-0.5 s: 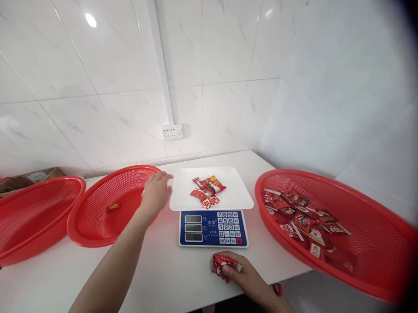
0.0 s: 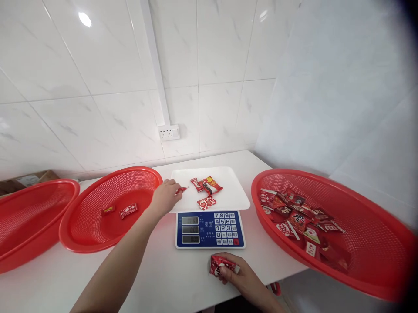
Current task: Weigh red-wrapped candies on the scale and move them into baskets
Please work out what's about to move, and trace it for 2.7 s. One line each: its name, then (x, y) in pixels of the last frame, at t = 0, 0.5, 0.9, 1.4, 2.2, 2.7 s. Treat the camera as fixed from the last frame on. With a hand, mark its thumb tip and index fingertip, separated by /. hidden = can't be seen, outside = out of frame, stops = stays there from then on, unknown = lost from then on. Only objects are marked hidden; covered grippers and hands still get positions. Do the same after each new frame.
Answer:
red and white floral candy: (180, 190) (146, 198) stops
slim red candy packet: (197, 184) (199, 186) (172, 201) (125, 228) (125, 228) hidden
larger red and yellow candy packet: (211, 185) (211, 185) (211, 185) (211, 185) (133, 203) hidden
red and white floral candy: (207, 203) (207, 203) (207, 203) (207, 203) (210, 204) (138, 198)
left hand: (177, 190)/(178, 192) (193, 189)/(204, 174) (158, 182)/(163, 168) (213, 188)/(212, 171) (213, 209)/(216, 203) (146, 197)/(147, 191)

